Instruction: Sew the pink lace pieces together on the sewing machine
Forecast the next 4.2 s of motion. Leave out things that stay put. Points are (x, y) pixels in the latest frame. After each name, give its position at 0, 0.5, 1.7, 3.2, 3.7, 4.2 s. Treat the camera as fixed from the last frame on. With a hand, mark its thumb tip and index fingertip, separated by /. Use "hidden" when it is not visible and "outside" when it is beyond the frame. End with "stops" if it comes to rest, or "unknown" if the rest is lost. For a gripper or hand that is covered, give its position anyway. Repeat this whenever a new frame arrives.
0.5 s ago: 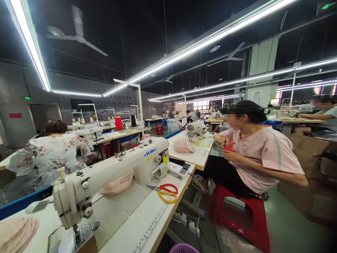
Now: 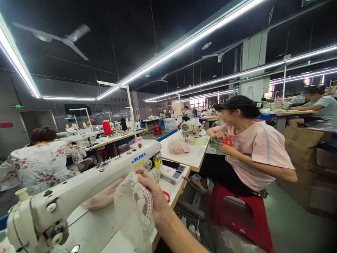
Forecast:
pink scalloped lace piece: hidden (124, 243) (112, 230) (113, 230) (110, 233) (110, 235)

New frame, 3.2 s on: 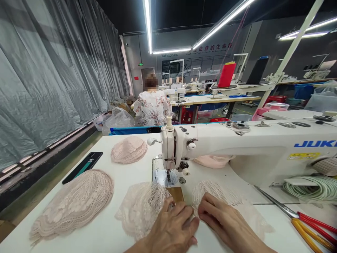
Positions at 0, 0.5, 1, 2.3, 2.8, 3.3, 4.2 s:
pink scalloped lace piece: (227, 209) (227, 213) (221, 210) (223, 213) (232, 219) (217, 207) (222, 205)
left hand: (202, 239)/(197, 220) (199, 231)/(195, 221) (198, 227)/(198, 217) (198, 227)/(202, 223) (197, 226)/(202, 225) (204, 220)/(204, 221) (207, 218)/(205, 215)

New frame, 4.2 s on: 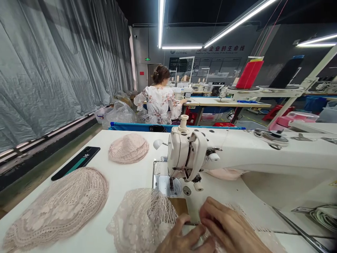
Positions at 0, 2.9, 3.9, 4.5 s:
pink scalloped lace piece: (237, 231) hidden hidden outside
left hand: (217, 245)/(214, 239) (224, 204)/(226, 191) (216, 190)/(227, 177) unknown
right hand: (204, 214)/(207, 227) (220, 166)/(220, 165) (283, 197)/(271, 195) unknown

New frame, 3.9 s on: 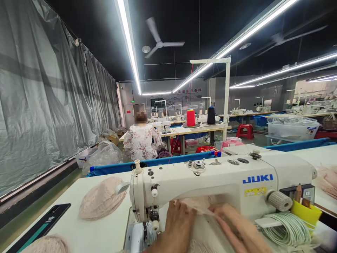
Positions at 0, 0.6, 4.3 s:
sheer pink mesh piece: (203, 218) outside hidden
right hand: (223, 217)/(217, 219) outside (188, 199)/(190, 203)

